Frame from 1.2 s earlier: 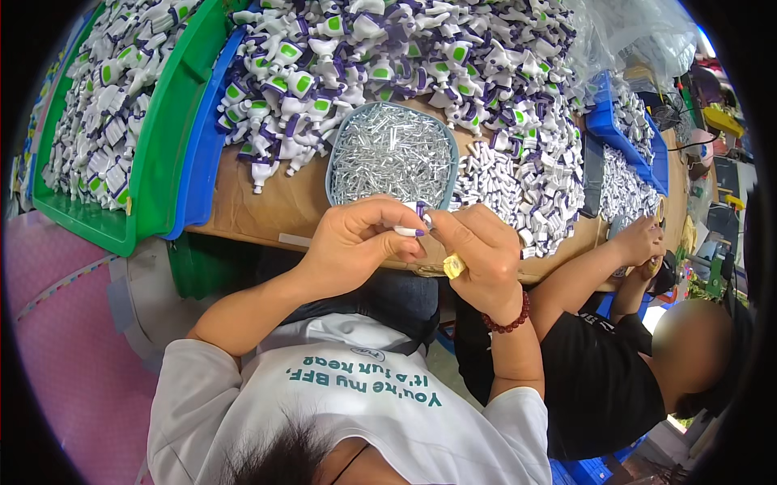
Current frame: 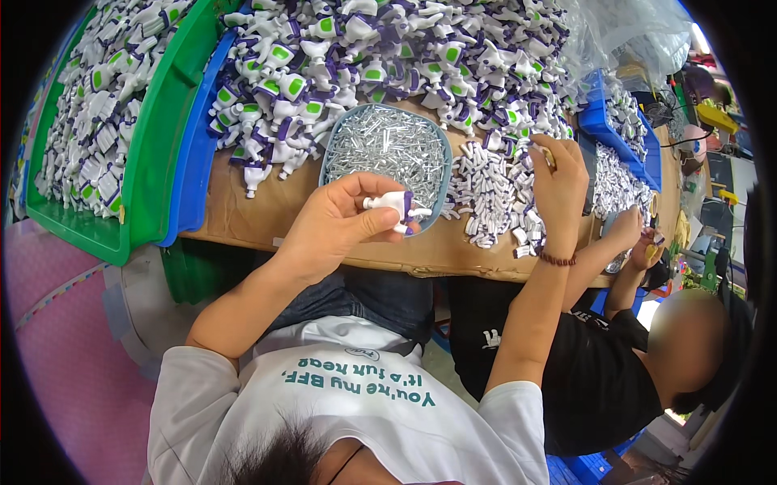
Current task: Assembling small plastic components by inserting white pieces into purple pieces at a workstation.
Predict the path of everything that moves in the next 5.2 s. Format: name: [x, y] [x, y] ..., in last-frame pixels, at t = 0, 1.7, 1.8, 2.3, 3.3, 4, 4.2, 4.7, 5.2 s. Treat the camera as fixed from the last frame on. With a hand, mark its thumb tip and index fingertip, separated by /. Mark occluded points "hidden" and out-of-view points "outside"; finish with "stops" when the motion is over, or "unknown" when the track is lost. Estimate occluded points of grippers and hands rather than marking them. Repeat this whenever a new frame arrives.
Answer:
white and purple toy body: [391, 207] [398, 222] [397, 222] [394, 233] hidden hidden hidden hidden hidden
white and purple toy body: hidden hidden hidden hidden hidden [287, 169] [268, 134] [389, 202] [389, 192]
small yellow-handled pick tool: [546, 156] [463, 212] [461, 206] [406, 252] [444, 194] [436, 201] [455, 197] [486, 212] [463, 227]
left hand: [395, 212]/[402, 192] [403, 225]/[405, 213] [403, 226]/[405, 216] [398, 208]/[402, 239] [154, 91]/[172, 40] [293, 168]/[290, 159] [259, 136]/[259, 127] [395, 208]/[402, 184] [384, 200]/[394, 179]
right hand: [534, 155]/[539, 146] [433, 214]/[434, 175] [437, 212]/[440, 165] [400, 267]/[399, 195] [430, 209]/[430, 184] [426, 201]/[423, 192] [431, 194]/[434, 185] [444, 203]/[446, 183] [424, 212]/[426, 203]

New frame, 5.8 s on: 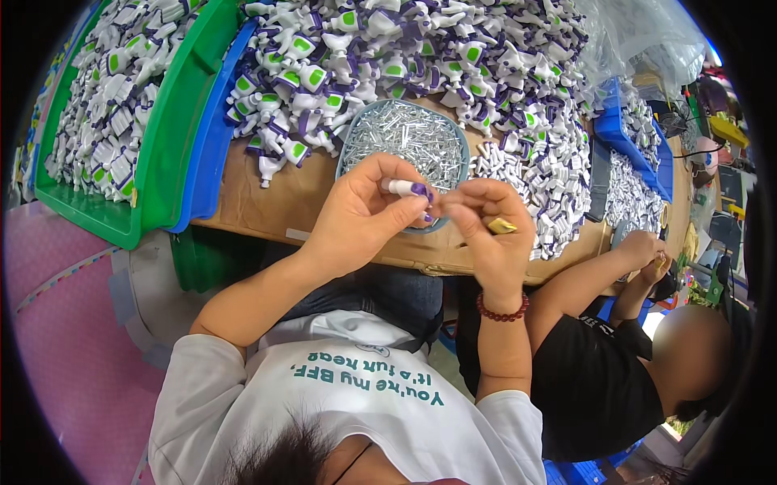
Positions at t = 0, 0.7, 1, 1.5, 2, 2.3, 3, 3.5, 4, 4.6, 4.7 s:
white and purple toy body: [408, 190] [413, 209] [415, 217] [420, 215] [417, 215] [415, 211] [415, 215] [432, 235] [419, 207] stops
small yellow-handled pick tool: [499, 226] [472, 217] [503, 217] [489, 232] [474, 255] [485, 244] [559, 181] [491, 198] [513, 192] [495, 202] [495, 202]
thin white plastic leg: hidden hidden [493, 206] [443, 214] [435, 223] [437, 219] [440, 224] [459, 248] [446, 218] stops
wide white plastic leg: hidden hidden hidden hidden hidden hidden hidden [449, 209] [477, 196] [451, 200] [451, 199]
left hand: [418, 203]/[418, 182] [411, 217]/[419, 199] [413, 222]/[423, 207] [417, 216]/[427, 205] [411, 212]/[422, 202] [413, 213]/[421, 197] [416, 222]/[422, 205] [432, 246]/[439, 226] [416, 210]/[424, 198] stops
right hand: [461, 206]/[469, 192] [478, 224]/[480, 216] [491, 215]/[494, 200] [452, 227]/[446, 216] [447, 236]/[444, 224] [464, 228]/[457, 213] [559, 190]/[564, 183] [452, 224]/[448, 199] [485, 196]/[473, 190] [454, 210]/[454, 191] [455, 209]/[454, 192]

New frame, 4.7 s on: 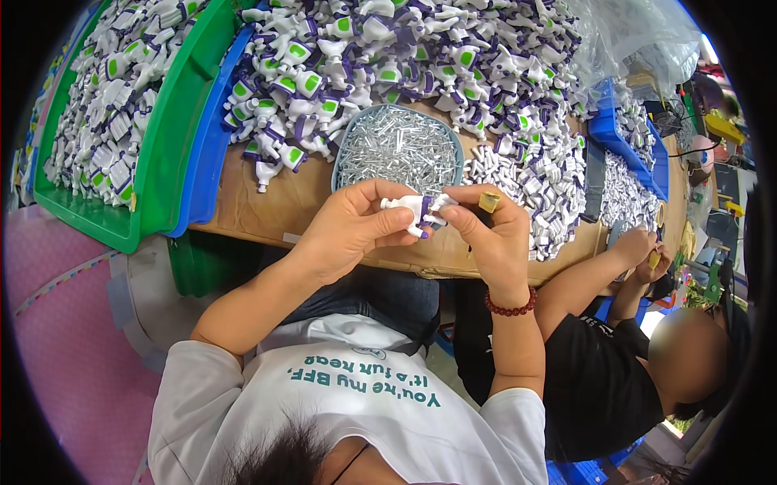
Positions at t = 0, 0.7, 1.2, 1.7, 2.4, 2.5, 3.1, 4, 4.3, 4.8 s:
white and purple toy body: [412, 210] [410, 223] [404, 225] [406, 230] [400, 244] [403, 239] hidden hidden hidden hidden
white and purple toy body: hidden hidden hidden hidden hidden hidden hidden [296, 153] [362, 183] [382, 193]
small yellow-handled pick tool: [488, 204] [475, 223] [457, 203] [420, 253] [408, 252] [414, 246] [472, 167] [431, 193] [465, 191] [493, 201]
wide white plastic leg: [444, 201] [433, 217] [413, 216] hidden hidden hidden hidden hidden hidden hidden
left hand: [406, 209]/[413, 200] [414, 237]/[414, 216] [411, 224]/[412, 221] [408, 200]/[420, 234] [400, 225]/[401, 256] [397, 208]/[402, 249] [317, 113]/[326, 85] [291, 122]/[319, 99] [367, 188]/[374, 135] [383, 201]/[393, 161]
right hand: [449, 211]/[447, 195] [443, 225]/[438, 212] [448, 225]/[450, 181] [411, 268]/[413, 202] [400, 266]/[397, 213] [406, 262]/[401, 209] [479, 175]/[479, 162] [440, 202]/[438, 188] [447, 193]/[450, 173] [453, 201]/[446, 183]

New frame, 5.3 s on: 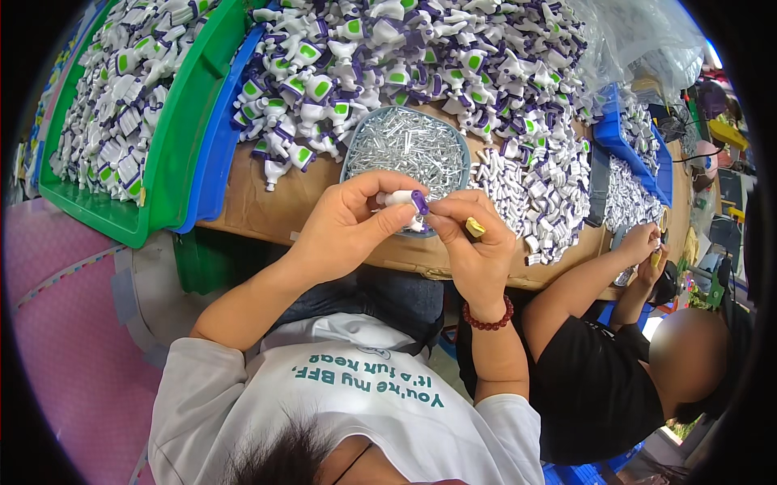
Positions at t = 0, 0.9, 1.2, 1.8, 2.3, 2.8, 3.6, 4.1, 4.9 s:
white and purple toy body: [407, 202] [402, 191] [426, 219] [428, 223] [423, 218] [418, 213] [415, 210] [427, 208] [422, 215]
small yellow-handled pick tool: [474, 227] [461, 222] [532, 232] [507, 236] [493, 248] [451, 240] [546, 183] [516, 206] [502, 220]
thin white plastic leg: hidden hidden [493, 216] [455, 227] [447, 235] [431, 222] [435, 222] [451, 222] [439, 228]
wide white plastic leg: hidden hidden hidden hidden hidden hidden hidden [462, 192] [445, 214]
left hand: [413, 213]/[424, 191] [405, 199]/[413, 185] [421, 220]/[431, 210] [415, 214]/[434, 217] [421, 222]/[433, 202] [415, 238]/[425, 228] [412, 218]/[421, 197] [419, 204]/[433, 196] [418, 212]/[426, 199]
right hand: [432, 218]/[434, 209] [466, 233]/[465, 219] [493, 224]/[498, 210] [454, 241]/[460, 227] [446, 247]/[448, 233] [446, 238]/[437, 218] [544, 189]/[551, 184] [469, 202]/[474, 182] [454, 222]/[459, 210]

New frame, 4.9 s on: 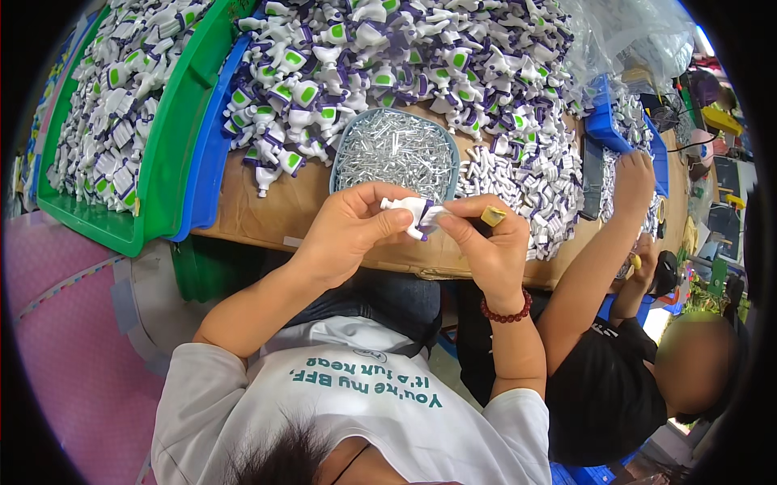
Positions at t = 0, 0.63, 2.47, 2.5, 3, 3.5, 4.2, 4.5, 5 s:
small yellow-handled pick tool: [492, 217] [475, 217] [422, 168] [422, 167] [418, 165] [452, 180] [448, 216] [454, 213] [487, 182]
left hand: [407, 212]/[415, 199] [411, 231]/[415, 211] [309, 128]/[309, 106] [313, 131]/[312, 109] [310, 119]/[301, 109] [387, 186]/[398, 176] [397, 204]/[400, 184] [403, 213]/[407, 193] [395, 203]/[404, 183]
right hand: [444, 221]/[449, 209] [437, 220]/[439, 203] [426, 172]/[425, 150] [424, 170]/[425, 149] [417, 172]/[424, 163] [428, 196]/[425, 170] [417, 217]/[414, 210] [418, 214]/[421, 201] [484, 186]/[490, 178]

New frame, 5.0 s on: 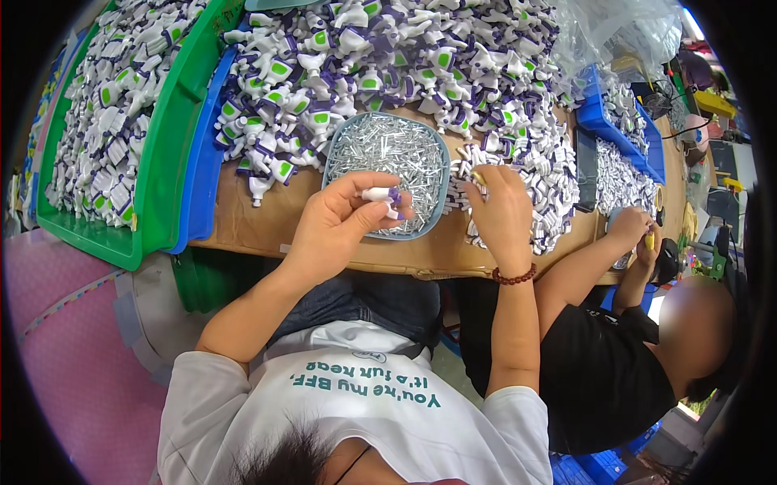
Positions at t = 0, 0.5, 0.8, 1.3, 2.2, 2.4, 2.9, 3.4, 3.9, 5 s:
white and purple toy body: [382, 198] [401, 217] [409, 212] [405, 212] [404, 213] [404, 213] [404, 214] [403, 213] [401, 213] [391, 217]
small yellow-handled pick tool: [478, 179] [491, 190] [481, 190] [474, 206] [481, 217] [483, 222] [476, 253] [452, 235] [435, 256] [511, 194]
thin white plastic leg: hidden [470, 181] [435, 203] [432, 208] [426, 216] [427, 215] [423, 221] [418, 219] hidden [415, 224]
left hand: [386, 206]/[394, 186] [404, 226]/[409, 210] [411, 222]/[418, 204] [400, 214]/[411, 203] [394, 209]/[408, 208] [392, 210]/[409, 209] [395, 211]/[409, 203] [404, 240]/[412, 225] [401, 228]/[406, 216] [394, 217]/[404, 199]
right hand: [476, 183]/[481, 175] [476, 199]/[470, 177] [444, 207]/[439, 196] [438, 215]/[430, 199] [437, 224]/[431, 212] [436, 227]/[430, 213] [438, 234]/[430, 226] [434, 229]/[424, 214] [426, 238]/[418, 215] [467, 191]/[474, 164]

